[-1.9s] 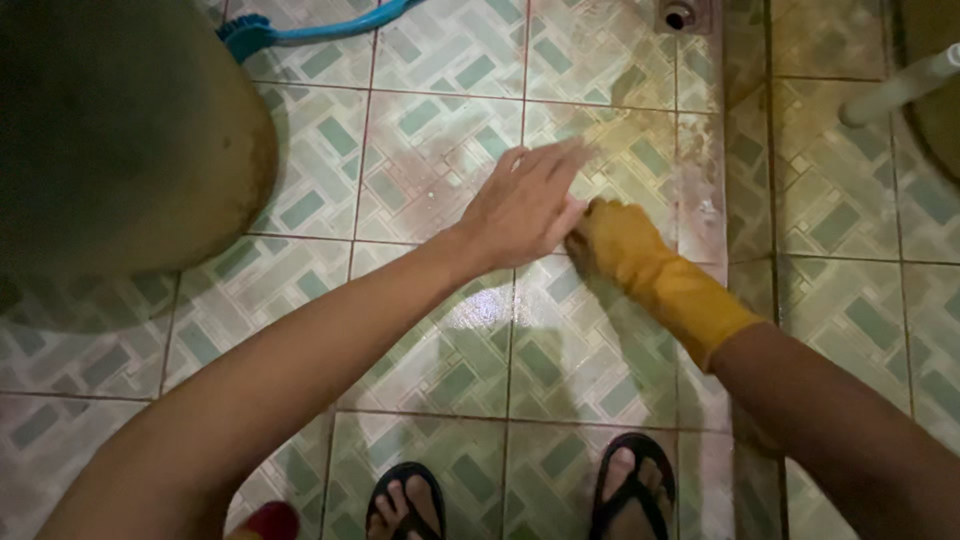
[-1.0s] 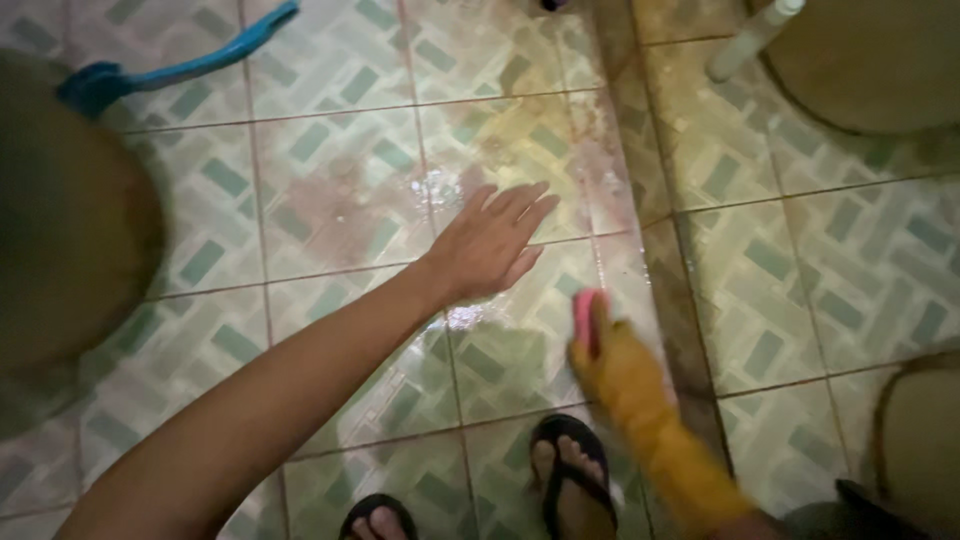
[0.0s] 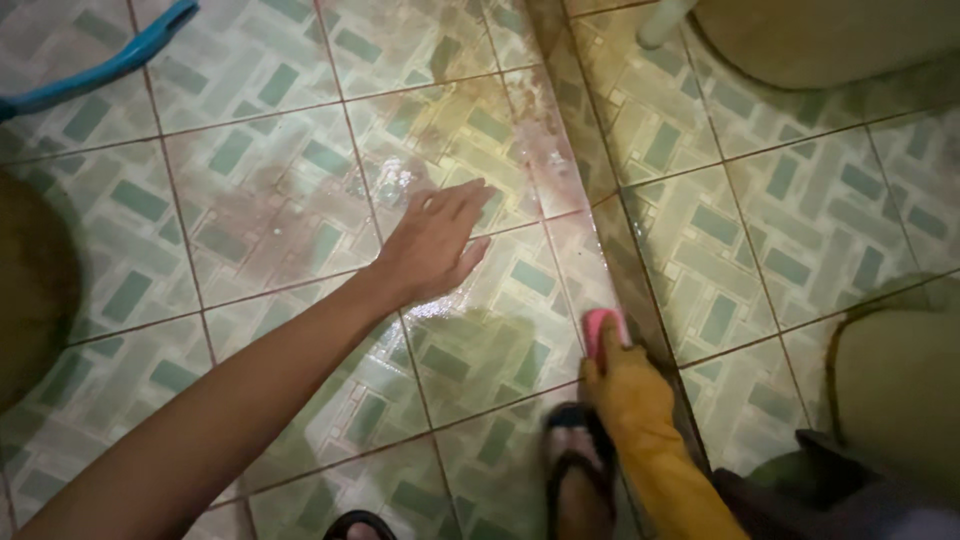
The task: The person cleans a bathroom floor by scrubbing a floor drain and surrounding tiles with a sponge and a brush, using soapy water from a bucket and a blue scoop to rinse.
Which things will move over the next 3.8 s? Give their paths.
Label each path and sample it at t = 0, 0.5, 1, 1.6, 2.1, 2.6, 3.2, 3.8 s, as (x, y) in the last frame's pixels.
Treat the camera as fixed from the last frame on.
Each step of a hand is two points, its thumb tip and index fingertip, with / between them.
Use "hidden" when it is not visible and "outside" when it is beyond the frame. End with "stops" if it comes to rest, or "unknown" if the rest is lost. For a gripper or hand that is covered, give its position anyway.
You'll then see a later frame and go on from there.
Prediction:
pink scrub brush: (605, 336) (632, 350) (610, 188) (584, 180) (564, 91) (420, 161) outside outside
left hand: (485, 241)/(489, 187) (521, 238)/(520, 185) (498, 218)/(491, 165) (486, 186)/(475, 128) (480, 155)/(464, 103) (324, 36)/outside outside outside
right hand: (583, 363)/(607, 318) (608, 358)/(637, 329) (586, 194)/(602, 183) (567, 198)/(597, 168) (545, 109)/(577, 87) (416, 168)/(425, 183) outside/(375, 26) outside

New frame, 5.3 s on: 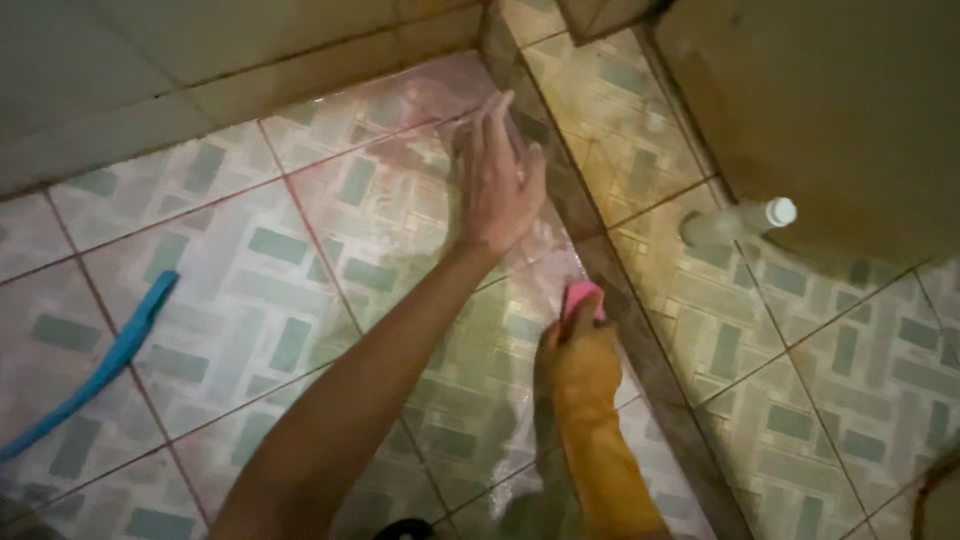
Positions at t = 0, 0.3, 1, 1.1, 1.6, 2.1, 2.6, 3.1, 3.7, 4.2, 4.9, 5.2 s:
pink scrub brush: (581, 305) (596, 280) (635, 221) (654, 229) (686, 250) stops
blue long-handled brush: (67, 405) (67, 405) (67, 405) (67, 405) (67, 405) (67, 405) (321, 281) (606, 246) (544, 214) (597, 290) (619, 311) (591, 245)
left hand: (534, 147)/(506, 92) (469, 137)/(434, 79) (624, 183)/(634, 108) (656, 206)/(665, 130) (506, 239)/(496, 170) (2, 456)/outside (224, 348)/(248, 325) (580, 251)/(595, 212) (512, 228)/(531, 191) (581, 289)/(595, 254) (614, 310)/(618, 264) (584, 229)/(585, 193)
right hand: (555, 326)/(596, 293) (472, 213)/(502, 178) (645, 271)/(665, 204) (659, 275)/(689, 213) (533, 248)/(550, 209) (171, 383)/(184, 349) (327, 334)/(334, 306) (644, 326)/(639, 266) (567, 270)/(571, 221) (629, 365)/(627, 320) (656, 363)/(651, 329) (623, 258)/(620, 210)

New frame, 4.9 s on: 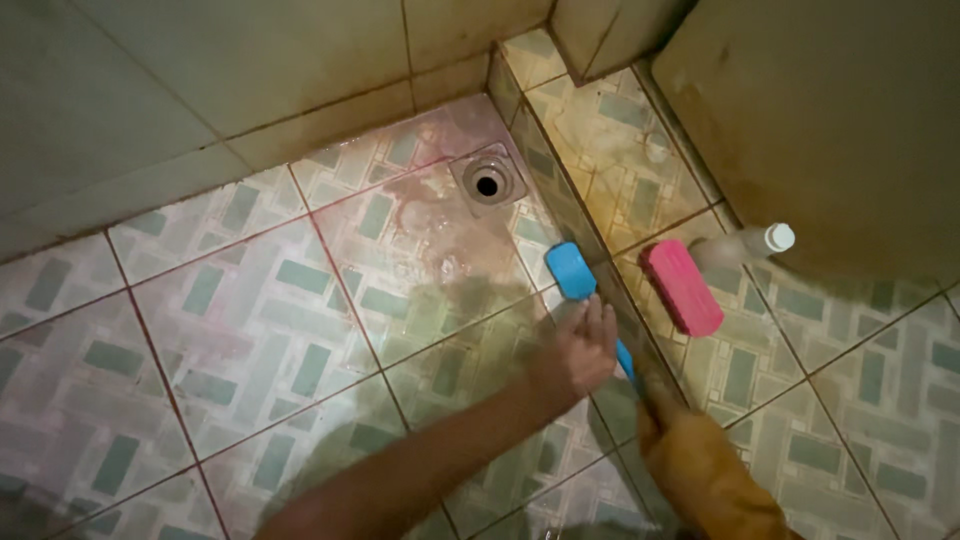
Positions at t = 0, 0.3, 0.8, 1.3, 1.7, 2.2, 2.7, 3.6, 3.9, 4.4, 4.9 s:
blue long-handled brush: (617, 345) (589, 279) (619, 338) (539, 215) (475, 197) (528, 184) (454, 223) (425, 228) (438, 199) (503, 184) (425, 161)
left hand: (602, 350)/(604, 305) (571, 269)/(571, 235) (605, 339)/(602, 293) (517, 200)/(516, 172) (455, 195)/(451, 164) (508, 180)/(501, 153) (439, 241)/(431, 219) (402, 218)/(391, 189) (437, 191)/(424, 190) (481, 178)/(483, 161) (397, 176)/(383, 161)
right hand: (642, 405)/(638, 371) (602, 304)/(596, 258) (649, 393)/(635, 343) (544, 253)/(550, 223) (466, 230)/(471, 188) (527, 213)/(535, 185) (450, 250)/(457, 216) (423, 255)/(422, 216) (471, 238)/(461, 200) (505, 204)/(506, 185) (457, 195)/(436, 168)

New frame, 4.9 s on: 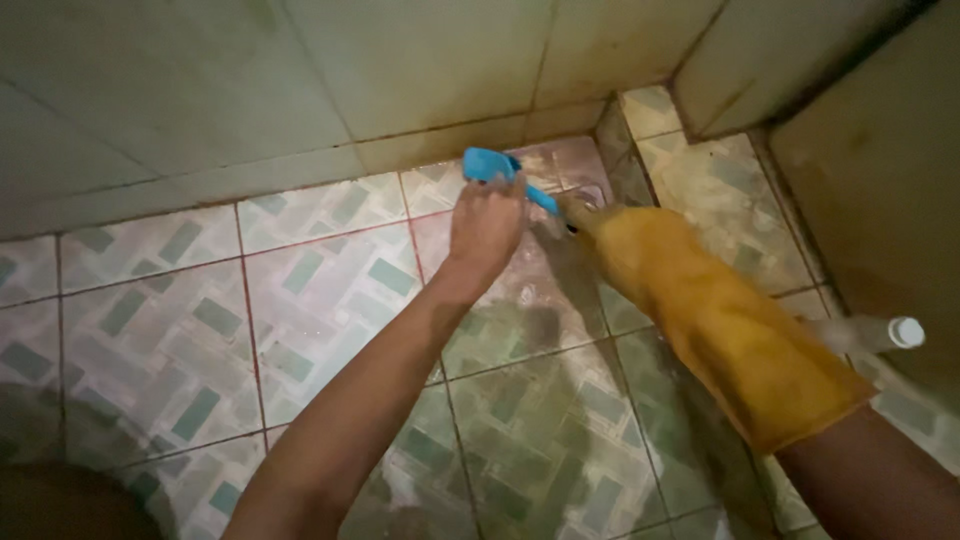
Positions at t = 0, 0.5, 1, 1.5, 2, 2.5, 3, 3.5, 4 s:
blue long-handled brush: (546, 201) (543, 179) (626, 179) (567, 206) (617, 195) (646, 226) (523, 273) (466, 295) (403, 303)
left hand: (521, 210)/(510, 193) (517, 206)/(494, 165) (591, 189)/(589, 147) (530, 207)/(538, 166) (593, 189)/(586, 166) (587, 228)/(599, 181) (489, 269)/(479, 205) (441, 297)/(453, 287) (362, 302)/(373, 265)
right hand: (589, 237)/(571, 209) (590, 215)/(568, 176) (660, 206)/(669, 224) (604, 246)/(591, 221) (641, 241)/(646, 218) (676, 266)/(676, 251) (540, 323)/(553, 291) (493, 325)/(497, 305) (407, 289)/(420, 267)

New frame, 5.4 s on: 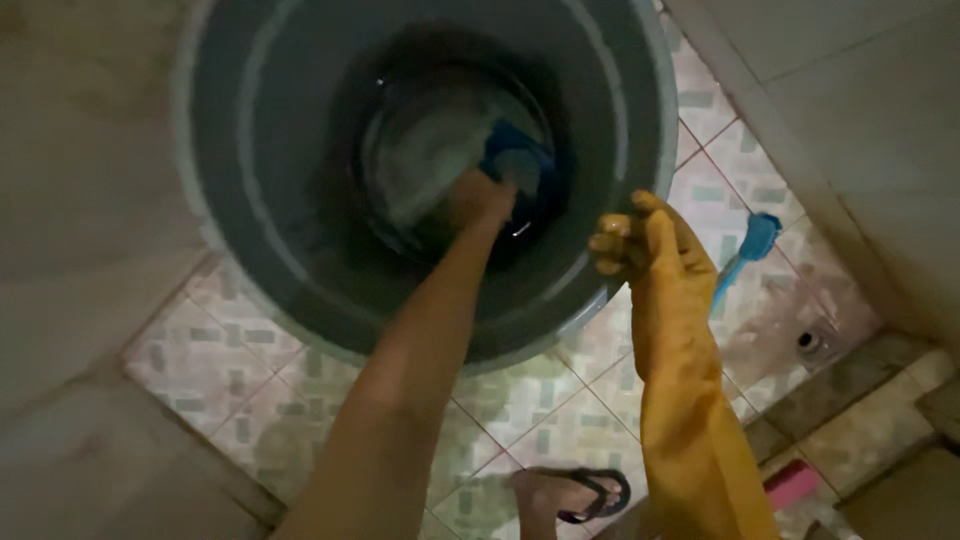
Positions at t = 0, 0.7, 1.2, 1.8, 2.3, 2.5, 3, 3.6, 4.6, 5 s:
blue water scoop: (518, 162) (488, 158) (478, 171) (488, 224) (885, 512) outside outside outside (419, 142) (421, 162)
left hand: (512, 177)/(497, 194) (464, 180)/(463, 181) (453, 190)/(446, 184) (432, 138)/(376, 122) (892, 322)/(838, 314) (919, 455)/(872, 423) outside (876, 495)/(840, 470) (247, 281)/(237, 267) (220, 265)/(209, 255)
right hand: (660, 216)/(636, 201) (531, 190)/(539, 174) (495, 199)/(506, 187) (650, 258)/(632, 198) outside outside outside outside (455, 181)/(487, 161) (422, 206)/(435, 207)

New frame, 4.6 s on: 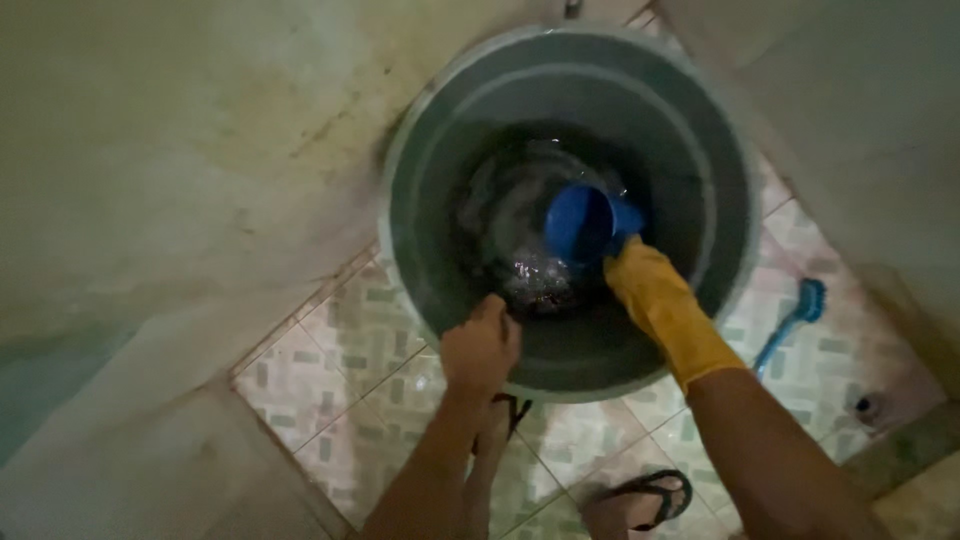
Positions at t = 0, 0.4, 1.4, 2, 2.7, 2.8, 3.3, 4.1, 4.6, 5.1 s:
blue water scoop: (588, 225) (556, 230) (884, 420) outside outside outside outside outside outside outside
left hand: (511, 318)/(499, 309) (476, 307)/(465, 300) (800, 318)/(761, 272) outside outside outside outside (940, 447)/(932, 390) outside outside
right hand: (617, 253)/(635, 239) (557, 262)/(564, 263) (914, 530)/(910, 515) outside outside outside outside outside outside outside

